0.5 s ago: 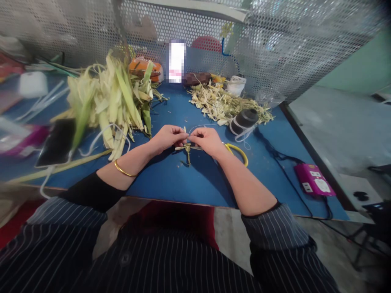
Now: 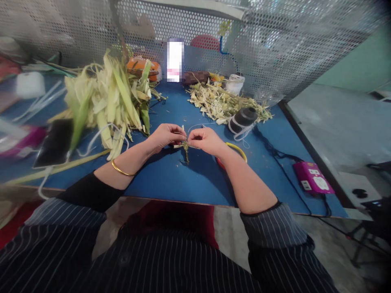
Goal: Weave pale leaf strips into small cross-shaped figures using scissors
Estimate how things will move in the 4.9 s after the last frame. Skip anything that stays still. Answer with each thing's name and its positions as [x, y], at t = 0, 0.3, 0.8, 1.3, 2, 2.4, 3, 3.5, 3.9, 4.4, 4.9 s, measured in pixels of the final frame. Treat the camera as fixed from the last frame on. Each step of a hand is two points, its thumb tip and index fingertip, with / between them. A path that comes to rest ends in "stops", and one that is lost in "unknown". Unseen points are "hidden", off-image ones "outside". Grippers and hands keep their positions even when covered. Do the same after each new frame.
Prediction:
cross-shaped woven leaf figure: [186, 146] [186, 146] [184, 147] [185, 145] [187, 144] [188, 144] [191, 141] [190, 136] [188, 136] [186, 138] [182, 144]
short thin white thread: [192, 127] [189, 135] [196, 127] [195, 125] [196, 125] [196, 125] [196, 135] [190, 132] [187, 129] [184, 133] [185, 127]
left hand: [187, 139]/[185, 137] [186, 142]/[186, 139] [182, 139]/[186, 139] [183, 135]/[184, 137] [185, 134]/[187, 135] [185, 134]/[186, 135] [186, 136]/[184, 139] [182, 134]/[182, 137] [183, 125]/[180, 130] [182, 128]/[182, 134] [182, 122]/[183, 126]
right hand: [188, 144]/[191, 146] [190, 138]/[187, 136] [187, 142]/[186, 141] [189, 140]/[186, 138] [190, 136]/[189, 136] [189, 136]/[189, 138] [198, 132]/[198, 134] [198, 127]/[201, 127] [195, 128]/[197, 128] [193, 129]/[194, 132] [185, 135]/[185, 136]

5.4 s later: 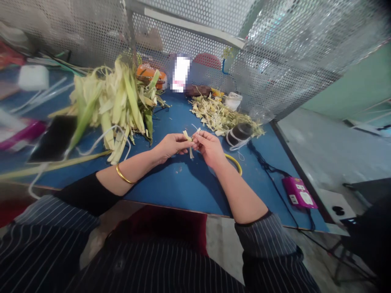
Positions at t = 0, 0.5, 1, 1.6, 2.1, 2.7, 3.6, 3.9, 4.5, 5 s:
cross-shaped woven leaf figure: [189, 142] [183, 142] [180, 140] [174, 129] [175, 129] [172, 125] [177, 128] [176, 128] [176, 131] [167, 124]
scissors with red and yellow handles: [232, 160] [232, 160] [232, 160] [218, 155] [217, 151] [213, 141] [197, 145] [197, 145] [200, 141] [211, 143]
short thin white thread: [195, 127] [196, 129] [196, 139] [191, 129] stops
left hand: [195, 144]/[193, 145] [191, 140]/[186, 145] [185, 141]/[179, 144] [178, 130]/[174, 132] [177, 124]/[179, 130] [176, 125]/[170, 130] [179, 127]/[180, 132] [180, 128]/[180, 132] [180, 126]/[180, 131] [171, 122]/[168, 126]
right hand: [195, 135]/[195, 138] [194, 135]/[195, 138] [198, 134]/[198, 135] [225, 163]/[224, 156] [217, 158]/[218, 154] [209, 148]/[206, 143] [192, 152]/[192, 154] [191, 152]/[193, 156] [193, 148]/[196, 148] [212, 149]/[209, 147]

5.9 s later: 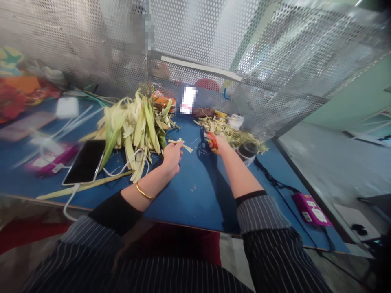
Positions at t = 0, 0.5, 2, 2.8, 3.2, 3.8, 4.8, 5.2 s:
cross-shaped woven leaf figure: [180, 143] [188, 146] [191, 143] [189, 142] [190, 142] [204, 158] stops
scissors with red and yellow handles: [209, 137] [229, 140] [217, 153] [203, 161] [210, 156] [217, 154] stops
left hand: [184, 142]/[182, 146] [192, 147]/[190, 149] [193, 142]/[191, 141] [189, 140]/[187, 139] [191, 140]/[188, 139] [205, 155]/[202, 157] [204, 156]/[203, 158] [205, 161]/[205, 166]
right hand: [204, 138]/[204, 141] [220, 145]/[223, 144] [208, 164]/[213, 148] [200, 167]/[200, 164] [204, 161]/[206, 158] [208, 160]/[211, 150] stops

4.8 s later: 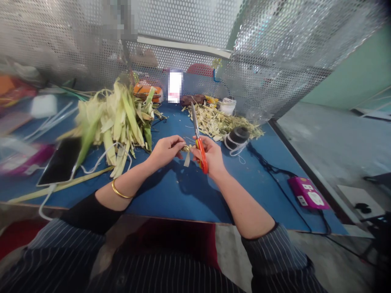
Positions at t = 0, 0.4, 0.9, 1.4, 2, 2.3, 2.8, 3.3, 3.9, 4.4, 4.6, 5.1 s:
cross-shaped woven leaf figure: [188, 150] [188, 150] [178, 131] [170, 127] [171, 127] [172, 128] [172, 128] [178, 129] [192, 146] [191, 145] [192, 147] [190, 155]
scissors with red and yellow handles: [199, 142] [199, 140] [201, 139] [190, 148] [192, 149] [192, 148] [194, 150] [214, 133] [211, 135] [212, 134] [209, 135] [201, 139]
left hand: [186, 145]/[186, 147] [188, 151]/[188, 155] [175, 135]/[177, 133] [168, 130]/[172, 125] [171, 131]/[174, 126] [170, 131]/[173, 126] [170, 131]/[172, 126] [177, 132]/[178, 132] [189, 146]/[190, 150] [189, 147]/[190, 148] [190, 148]/[191, 150] [189, 151]/[188, 155]
right hand: [190, 148]/[194, 139] [191, 148]/[195, 139] [203, 142]/[193, 140] [201, 139]/[181, 154] [203, 136]/[182, 154] [202, 137]/[183, 153] [201, 138]/[183, 154] [201, 143]/[205, 132] [198, 144]/[203, 132] [200, 142]/[205, 131] [199, 143]/[202, 134] [193, 149]/[196, 140]

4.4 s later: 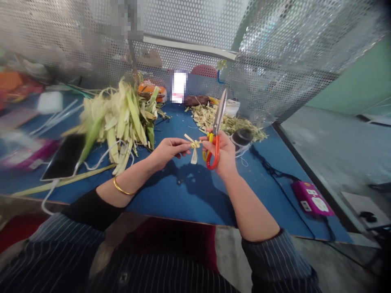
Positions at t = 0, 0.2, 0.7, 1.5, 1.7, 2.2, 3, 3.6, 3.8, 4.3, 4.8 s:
cross-shaped woven leaf figure: [194, 145] [195, 148] [193, 155] [194, 151] [193, 152] [192, 151] [187, 142] [177, 133] stops
scissors with red and yellow handles: [216, 134] [212, 135] [204, 139] [209, 141] [206, 142] [208, 138] [210, 138] [206, 154] [205, 153] [205, 154] [217, 141]
left hand: [192, 147]/[193, 148] [193, 149]/[194, 150] [192, 151]/[191, 155] [194, 146]/[193, 149] [194, 152]/[193, 151] [192, 149]/[194, 150] [192, 144]/[191, 145] [179, 133]/[179, 136] stops
right hand: [203, 143]/[208, 132] [203, 143]/[206, 135] [196, 149]/[199, 140] [200, 146]/[203, 139] [198, 147]/[202, 140] [198, 146]/[200, 138] [202, 141]/[204, 137] [201, 163]/[201, 153] [199, 162]/[200, 153] [199, 162]/[200, 154] [210, 144]/[209, 143]

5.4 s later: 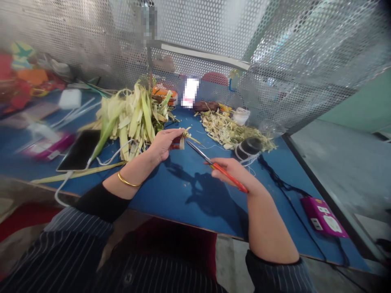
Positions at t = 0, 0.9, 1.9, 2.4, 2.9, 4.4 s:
cross-shaped woven leaf figure: [185, 134] [188, 137] [187, 137] [188, 137] [184, 133] [200, 142]
scissors with red and yellow handles: [213, 164] [208, 164] [207, 163] [207, 164] [209, 163] [203, 166]
left hand: [185, 129]/[186, 133] [190, 133]/[188, 136] [188, 133]/[187, 135] [188, 133]/[187, 135] [184, 130]/[183, 134] [197, 142]/[197, 148]
right hand: [210, 174]/[207, 169] [204, 171]/[206, 172] [203, 171]/[203, 169] [203, 173]/[204, 169] [209, 169]/[213, 158] [199, 148]/[198, 154]

